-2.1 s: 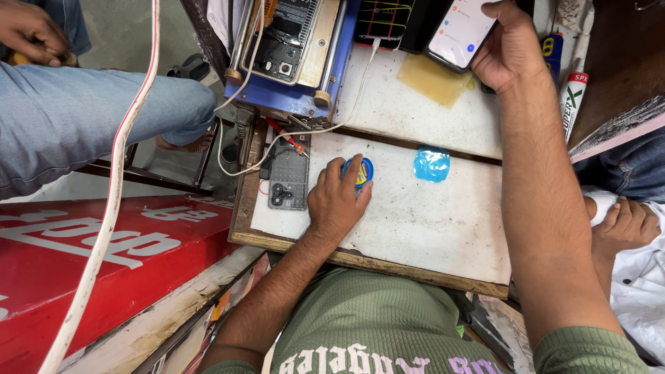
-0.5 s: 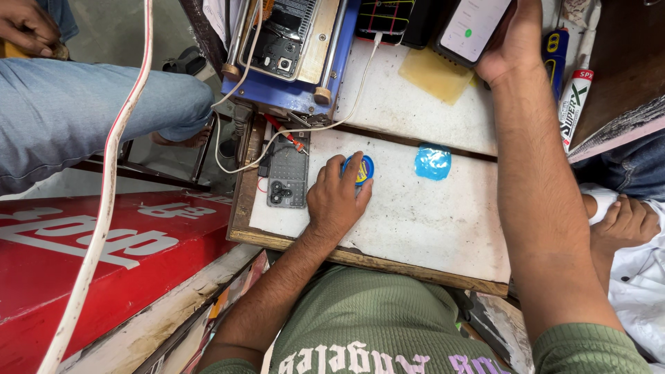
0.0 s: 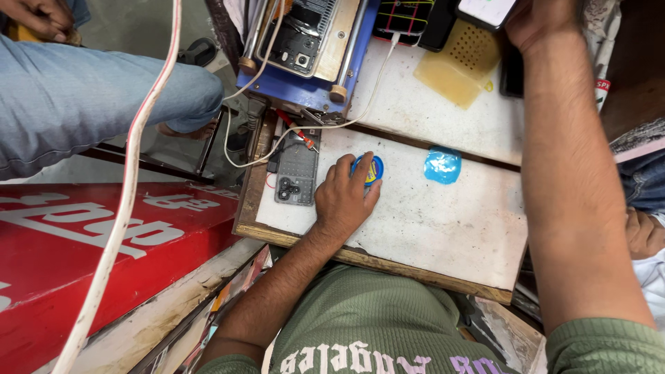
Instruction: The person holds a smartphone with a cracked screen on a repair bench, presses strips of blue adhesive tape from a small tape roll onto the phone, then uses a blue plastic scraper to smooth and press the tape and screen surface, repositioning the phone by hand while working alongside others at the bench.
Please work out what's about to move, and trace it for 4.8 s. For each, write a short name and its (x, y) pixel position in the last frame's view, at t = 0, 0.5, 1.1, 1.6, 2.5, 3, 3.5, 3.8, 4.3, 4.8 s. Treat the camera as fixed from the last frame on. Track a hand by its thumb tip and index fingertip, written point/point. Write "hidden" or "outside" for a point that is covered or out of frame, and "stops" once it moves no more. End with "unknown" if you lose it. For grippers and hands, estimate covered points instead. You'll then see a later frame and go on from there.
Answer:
left hand: (377, 184)/(368, 153) (377, 185)/(369, 155) (396, 203)/(389, 177) (476, 267)/(484, 237) (393, 133)/(401, 104) (328, 56)/(316, 20) (327, 60)/(316, 24) (327, 57)/(317, 21) stops

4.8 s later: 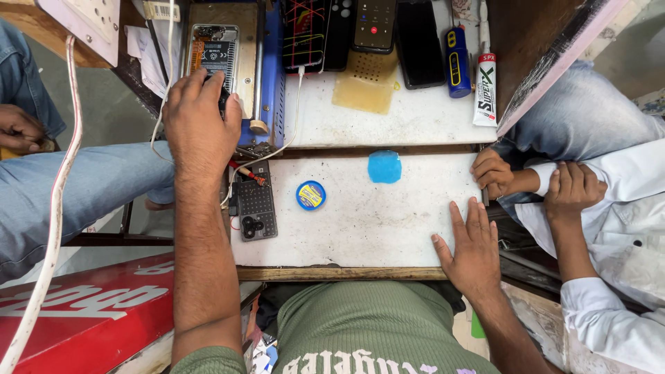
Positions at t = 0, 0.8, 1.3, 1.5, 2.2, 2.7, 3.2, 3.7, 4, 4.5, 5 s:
left hand: (235, 100)/(218, 75) (240, 127)/(222, 98) (234, 131)/(219, 108) (235, 130)/(220, 108) (239, 103)/(215, 66) (242, 62)/(225, 34) (241, 61)/(224, 34) (241, 62)/(225, 35) (240, 61)/(224, 34) (240, 66)/(217, 35) (240, 71)/(222, 43)

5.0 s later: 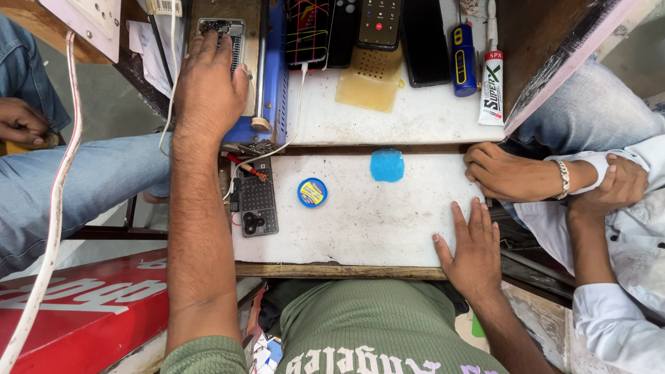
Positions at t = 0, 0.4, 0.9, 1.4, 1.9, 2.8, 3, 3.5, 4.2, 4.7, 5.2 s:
cracked-screen smartphone with open back: (219, 64) (219, 64) (219, 64) (219, 64) (219, 64) (219, 64) (223, 75) (290, 111) (400, 203) stops
small blue roll with yellow label: (312, 192) (312, 192) (312, 192) (312, 192) (312, 192) (312, 192) (312, 192) (312, 192) (313, 189) (399, 261) (376, 205)
left hand: (242, 67)/(224, 38) (239, 99)/(216, 64) (244, 136)/(225, 105) (236, 162)/(224, 138) (247, 131)/(231, 99) (234, 133)/(220, 100) (225, 130)/(220, 106) (254, 137)/(251, 124) (318, 195)/(301, 173) (386, 255)/(397, 244) (383, 201)/(388, 188)
right hand: (437, 238)/(458, 206) (436, 238)/(457, 205) (427, 234)/(432, 210) (389, 231)/(388, 212) (390, 232)/(388, 212) (388, 231)/(387, 211) (388, 231)/(387, 210) (415, 225)/(413, 200) (430, 201)/(429, 180) (394, 264)/(390, 215) (512, 207)/(490, 219)

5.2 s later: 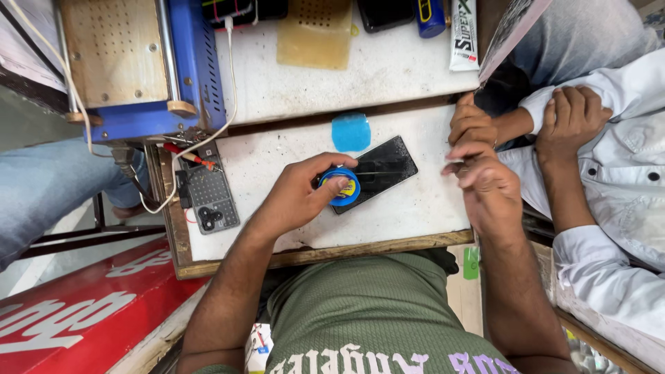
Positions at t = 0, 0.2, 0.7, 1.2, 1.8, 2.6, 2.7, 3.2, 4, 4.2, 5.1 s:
small blue roll with yellow label: (339, 186) (341, 163) (330, 152) (348, 133) (355, 129) (356, 129) (346, 135) (290, 176) stops
flat blue plastic scraper: (350, 132) (350, 132) (350, 132) (350, 132) (350, 132) (350, 132) (350, 132) (350, 132) (400, 129) (401, 130) (402, 118)
left hand: (345, 182)/(350, 164) (347, 156)/(352, 142) (341, 152)/(347, 144) (363, 154)/(373, 135) (366, 152)/(377, 132) (363, 154)/(374, 136) (359, 156)/(368, 140) (353, 148)/(330, 127) (390, 134)/(390, 127) (392, 135)/(393, 126) (398, 132)/(383, 122)
right hand: (493, 169)/(468, 185) (541, 142)/(522, 166) (466, 169)/(464, 182) (411, 171)/(420, 140) (406, 168)/(419, 137) (411, 174)/(417, 147) (412, 171)/(415, 149) (381, 204)/(375, 204) (379, 191)/(387, 195) stops

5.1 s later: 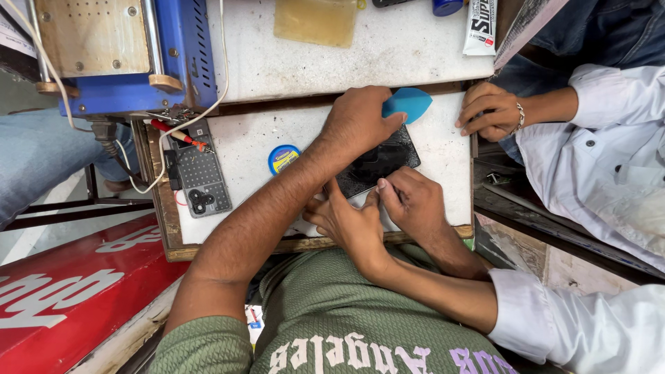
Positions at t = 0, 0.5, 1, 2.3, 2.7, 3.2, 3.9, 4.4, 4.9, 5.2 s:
small blue roll with yellow label: (285, 161) (285, 168) (311, 127) (312, 124) (305, 135) stops
flat blue plastic scraper: (407, 105) (401, 99) (401, 99) (401, 99) (401, 99) (405, 104) (418, 136) (420, 130) (420, 131) (425, 122)
left hand: (402, 119)/(387, 108) (295, 171)/(278, 146) (310, 123)/(318, 108) (324, 146)/(321, 117) (364, 162)/(358, 138) (394, 122)/(381, 108) (401, 131)/(404, 122) (401, 133)/(406, 124) (402, 132)/(409, 125) (405, 125)/(416, 91)
right hand: (381, 181)/(385, 186) (408, 158)/(408, 165) (477, 133)/(465, 150) (419, 124)/(439, 126) (412, 150)/(417, 143) (415, 172)/(421, 162) (405, 193)/(419, 157) (406, 191)/(420, 156) (406, 190)/(419, 155) (410, 184)/(420, 156)

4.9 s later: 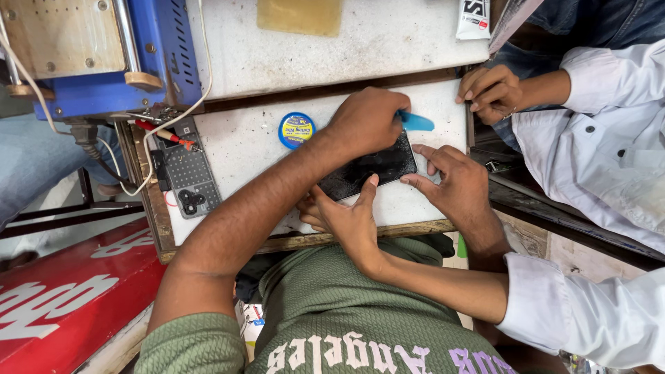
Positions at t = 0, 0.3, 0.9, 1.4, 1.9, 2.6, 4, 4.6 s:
small blue roll with yellow label: (297, 131) (297, 131) (280, 113) (218, 168) (284, 132) (328, 117) (277, 138) (263, 144)
left hand: (396, 123)/(403, 115) (398, 115)/(408, 79) (293, 135)/(298, 115) (239, 213)/(238, 193) (298, 159)/(319, 125) (337, 140)/(346, 113) (283, 125)/(292, 113) (275, 134)/(277, 126)
right hand: (402, 183)/(414, 147) (406, 177)/(415, 147) (420, 153)/(419, 146) (447, 152)/(439, 135) (389, 171)/(333, 156) (377, 200)/(320, 178) (384, 188)/(324, 193) (383, 189)/(321, 193)

